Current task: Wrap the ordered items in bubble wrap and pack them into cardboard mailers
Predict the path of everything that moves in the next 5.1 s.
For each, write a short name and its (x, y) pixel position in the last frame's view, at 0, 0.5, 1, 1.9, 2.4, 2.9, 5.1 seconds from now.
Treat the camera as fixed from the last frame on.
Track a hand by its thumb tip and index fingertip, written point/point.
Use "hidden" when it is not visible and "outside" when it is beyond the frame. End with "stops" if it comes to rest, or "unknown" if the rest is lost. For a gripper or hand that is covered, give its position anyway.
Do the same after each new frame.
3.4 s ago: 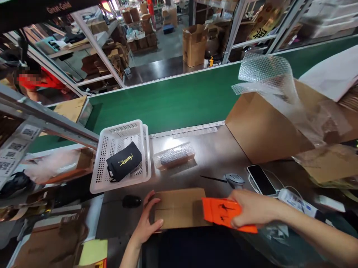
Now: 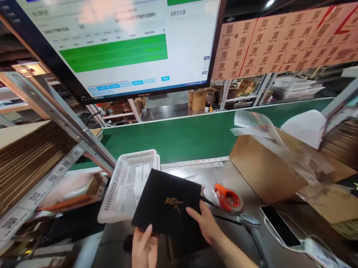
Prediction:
black gift bag with gold logo: (169, 203) (188, 236) (188, 234) (190, 231) hidden hidden hidden
bubble-wrapped black box: (194, 182) (194, 182) (194, 182) (177, 185) (186, 240) (192, 237) (190, 244)
left hand: (145, 221)/(141, 211) (170, 235)/(165, 212) (172, 221)/(178, 217) (178, 220)/(180, 220) unknown
right hand: (189, 205)/(186, 196) (197, 223)/(191, 225) (194, 219)/(190, 218) (187, 185)/(182, 175) (216, 243)/(192, 212) (227, 247)/(196, 213) (216, 260)/(210, 228)

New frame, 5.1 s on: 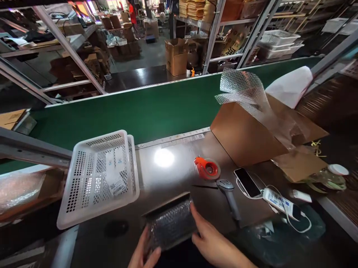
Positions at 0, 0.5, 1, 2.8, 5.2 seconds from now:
bubble-wrapped black box: (171, 226) (171, 221) (170, 216) (175, 221) (118, 236)
right hand: (196, 237)/(190, 205) (190, 222)/(180, 213) unknown

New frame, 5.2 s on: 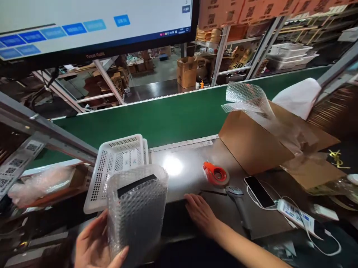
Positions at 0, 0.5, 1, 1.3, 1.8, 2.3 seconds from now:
black gift bag with gold logo: (177, 216) (177, 216) (176, 164) (183, 174) stops
bubble-wrapped black box: (137, 214) (158, 218) (176, 221) (186, 223) (189, 219) (182, 221)
right hand: (192, 208)/(185, 206) (209, 218)/(202, 221) (190, 163)/(188, 162) (206, 181)/(201, 174) (209, 203)/(207, 212) (202, 215)/(191, 207)

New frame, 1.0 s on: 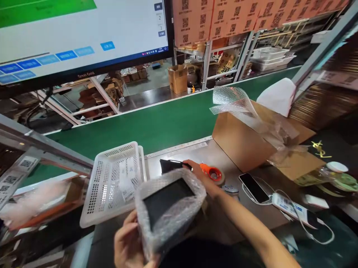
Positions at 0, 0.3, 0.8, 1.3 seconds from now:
black gift bag with gold logo: (171, 167) (180, 177) stops
bubble-wrapped black box: (173, 224) (183, 225) (187, 222) (181, 225)
right hand: (183, 165)/(181, 165) (200, 181)/(196, 176) (205, 204)/(205, 213) (199, 216)/(189, 210)

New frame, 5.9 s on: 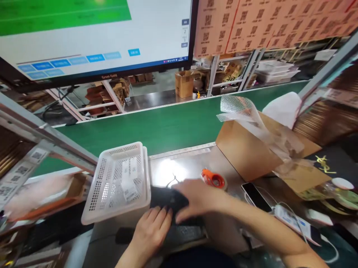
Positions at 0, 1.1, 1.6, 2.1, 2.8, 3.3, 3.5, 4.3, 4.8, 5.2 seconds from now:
small brown cardboard mailer box: (182, 232) (182, 232) (182, 232) (182, 232) (182, 232) (178, 228) (177, 230) (178, 235) (175, 221) (172, 223)
black gift bag with gold logo: (171, 203) (171, 214) (170, 219) (168, 218) hidden hidden hidden hidden hidden hidden
bubble-wrapped black box: (183, 234) hidden hidden hidden (178, 222) (178, 233) (178, 233) (178, 233) hidden hidden
left hand: (162, 220)/(170, 211) (184, 235)/(179, 222) (175, 243)/(177, 243) (175, 235)/(177, 225) (174, 223)/(173, 212) (148, 218)/(150, 214) unknown
right hand: (178, 209)/(175, 195) (183, 210)/(177, 205) (176, 215)/(176, 215) (179, 216)/(174, 211) (184, 225)/(181, 211) (202, 210)/(197, 200) (189, 218)/(187, 203) (209, 229)/(190, 220) (189, 220)/(189, 215) (186, 249)/(174, 213)

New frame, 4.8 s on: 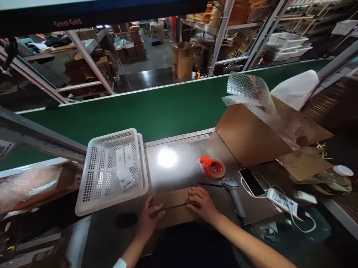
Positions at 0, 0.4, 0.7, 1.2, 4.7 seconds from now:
left hand: (162, 210)/(162, 206) (162, 208)/(162, 209) (163, 211)/(165, 210) (166, 210)/(159, 200) (165, 230)/(162, 204)
right hand: (188, 206)/(188, 201) (184, 231)/(173, 200) (188, 233)/(168, 204) (182, 226)/(174, 194) unknown

